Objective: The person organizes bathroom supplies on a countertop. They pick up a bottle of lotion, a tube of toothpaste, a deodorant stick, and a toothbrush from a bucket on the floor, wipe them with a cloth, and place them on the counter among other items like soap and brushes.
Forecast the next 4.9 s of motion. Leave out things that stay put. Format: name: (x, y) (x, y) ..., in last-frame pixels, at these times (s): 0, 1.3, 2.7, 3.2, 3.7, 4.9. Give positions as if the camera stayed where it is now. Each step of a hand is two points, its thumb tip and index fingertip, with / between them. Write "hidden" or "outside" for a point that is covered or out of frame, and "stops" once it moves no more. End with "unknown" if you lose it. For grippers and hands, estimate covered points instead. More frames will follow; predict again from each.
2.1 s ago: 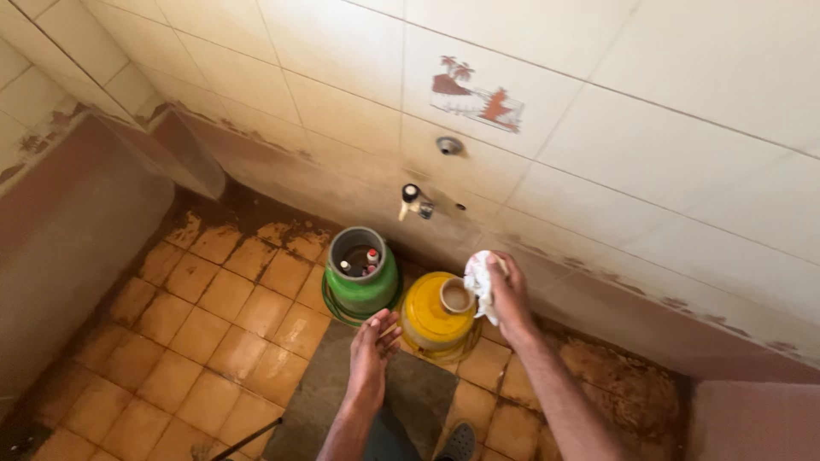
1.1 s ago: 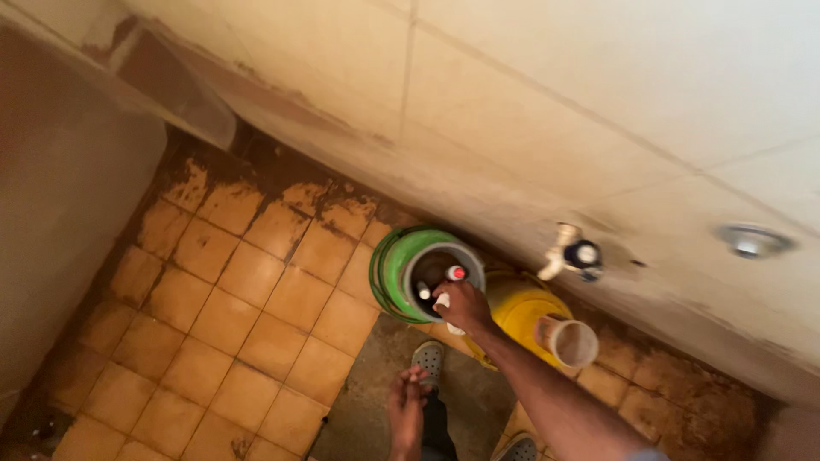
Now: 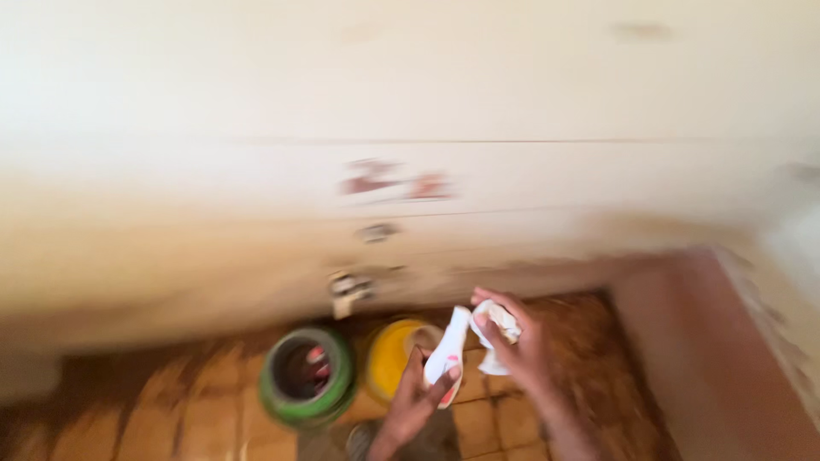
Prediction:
white cloth rag: (496, 330) outside outside outside outside outside
white lotion bottle with pink label: (446, 359) outside hidden hidden outside hidden
left hand: (457, 368)/(442, 358) outside outside outside outside outside
right hand: (479, 317)/(479, 291) outside unknown

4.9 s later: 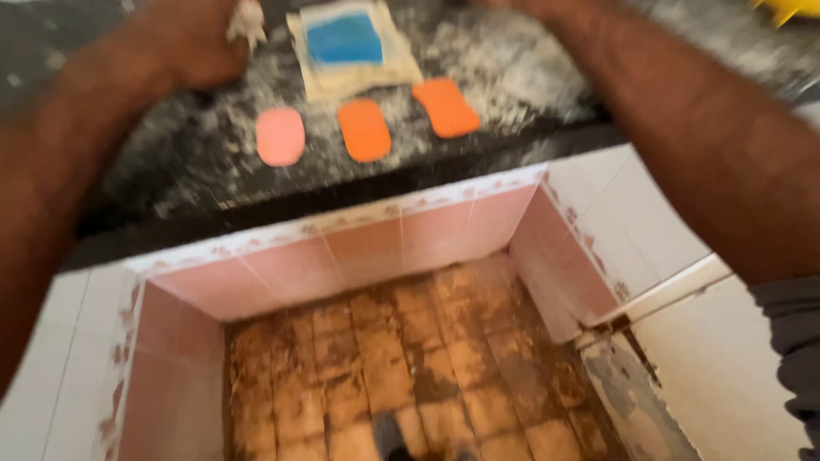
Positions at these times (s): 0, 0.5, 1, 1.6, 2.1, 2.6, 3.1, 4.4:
white cloth rag: (246, 22) (254, 35) (262, 50) (133, 114) outside outside outside outside

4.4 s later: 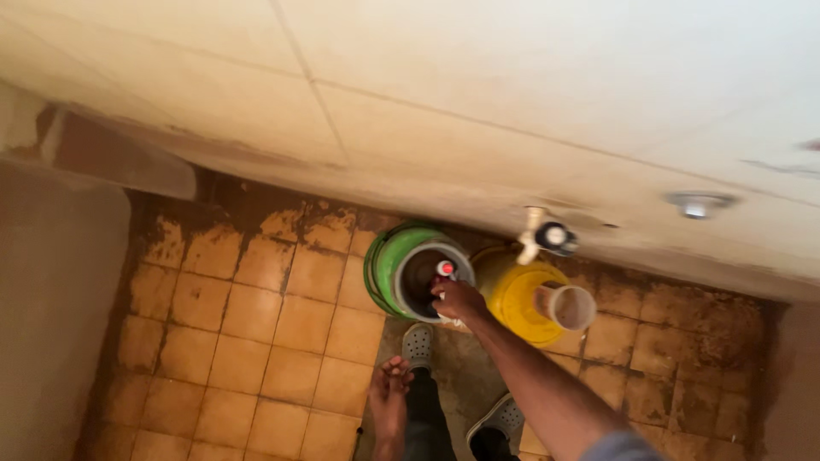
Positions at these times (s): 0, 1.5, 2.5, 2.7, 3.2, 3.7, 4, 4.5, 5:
white cloth rag: (446, 315) (691, 457) outside outside outside outside outside outside outside
red toothpaste tube: hidden (673, 394) outside outside outside outside outside (818, 440) outside
left hand: (395, 368)/(399, 361) (655, 423)/(690, 411) (819, 460)/outside outside outside outside outside outside outside
right hand: (436, 306)/(435, 292) outside/(701, 455) outside outside outside outside outside outside outside

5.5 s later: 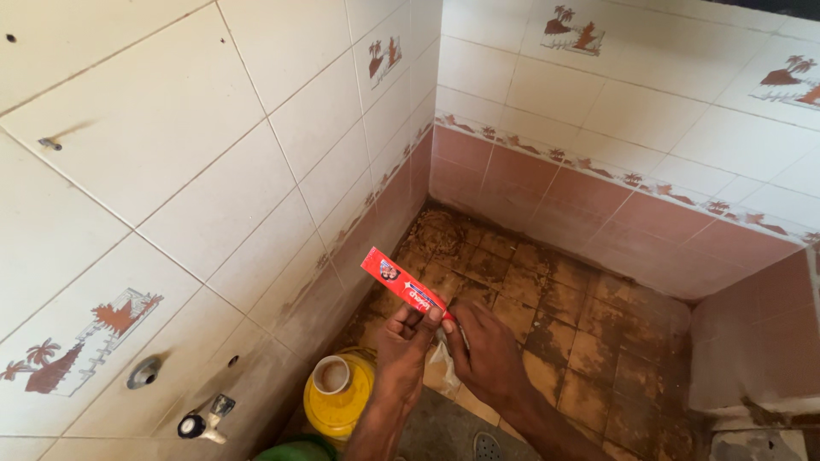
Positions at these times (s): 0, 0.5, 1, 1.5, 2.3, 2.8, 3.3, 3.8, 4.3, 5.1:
white cloth rag: (443, 360) (449, 370) (555, 371) outside outside outside outside outside outside outside
red toothpaste tube: (405, 286) (408, 295) (500, 287) outside outside outside outside outside outside outside
left hand: (436, 312)/(436, 300) (441, 319)/(443, 309) (523, 324)/(523, 301) outside outside outside outside outside outside outside
right hand: (446, 322)/(452, 318) (450, 328)/(453, 335) (557, 350)/(555, 341) outside outside outside outside outside outside outside

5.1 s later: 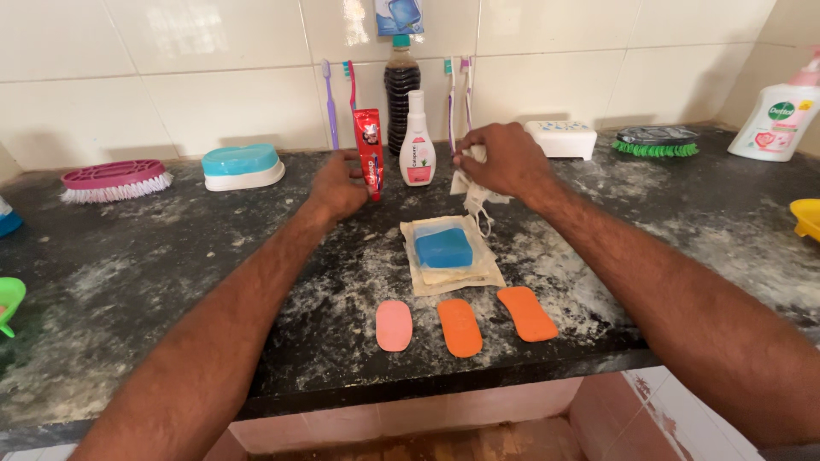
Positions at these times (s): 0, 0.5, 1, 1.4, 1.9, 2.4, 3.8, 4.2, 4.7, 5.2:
white cloth rag: (475, 186) outside outside outside outside outside hidden outside outside outside
red toothpaste tube: (369, 152) (386, 160) stops
left hand: (372, 189)/(353, 155) (269, 241)/(229, 198) outside outside unknown
right hand: (457, 161)/(460, 153) (347, 209)/(341, 194) outside outside unknown

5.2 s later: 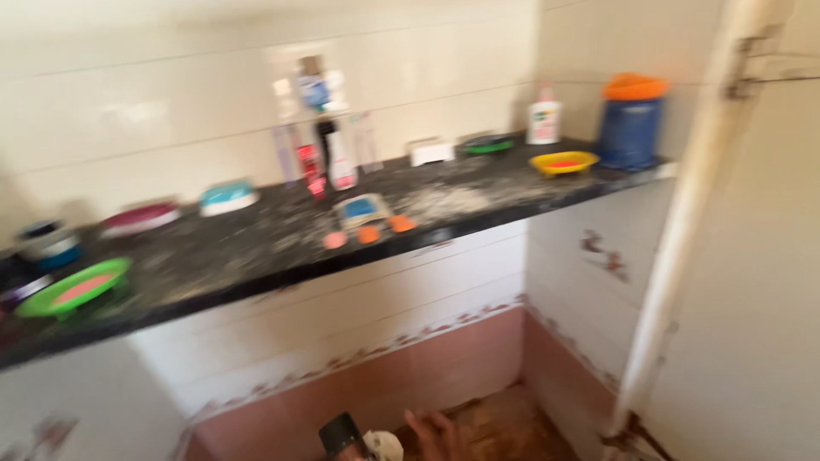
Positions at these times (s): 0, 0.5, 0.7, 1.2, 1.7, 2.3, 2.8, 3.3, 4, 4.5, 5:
white cloth rag: (383, 446) (454, 350) (441, 339) (328, 209) (298, 196) (310, 191) (313, 192) (309, 189) (301, 193) (217, 203) (220, 203)
white lotion bottle with pink label: (341, 163) (341, 163) (341, 163) (341, 163) (341, 163) (341, 163) (341, 163) (341, 163) (325, 155) (258, 154) (252, 162)
red toothpaste tube: (311, 172) (311, 172) (311, 172) (311, 172) (311, 172) (311, 172) (311, 172) (311, 172) (298, 153) (202, 161) (213, 161)
dark deodorant can with black cap: (343, 441) (485, 353) (492, 316) (437, 147) (402, 140) (393, 130) (391, 135) (377, 131) stops
left hand: (406, 399)/(410, 396) (475, 338)/(474, 332) (453, 323)/(451, 315) (331, 208)/(324, 186) (302, 189)/(298, 174) (309, 198)/(301, 184) (310, 201)/(303, 186) (310, 194)/(300, 189) (307, 173)/(296, 167) (219, 174)/(205, 176) (223, 181)/(214, 181)
right hand: (384, 450)/(377, 400) (488, 369)/(480, 332) (493, 335)/(485, 300) (432, 179)/(435, 141) (394, 160)/(401, 131) (384, 147)/(393, 128) (382, 152)/(391, 138) (359, 119)/(370, 103) (318, 158)/(318, 148) (258, 159)/(260, 144) (249, 167)/(254, 152)

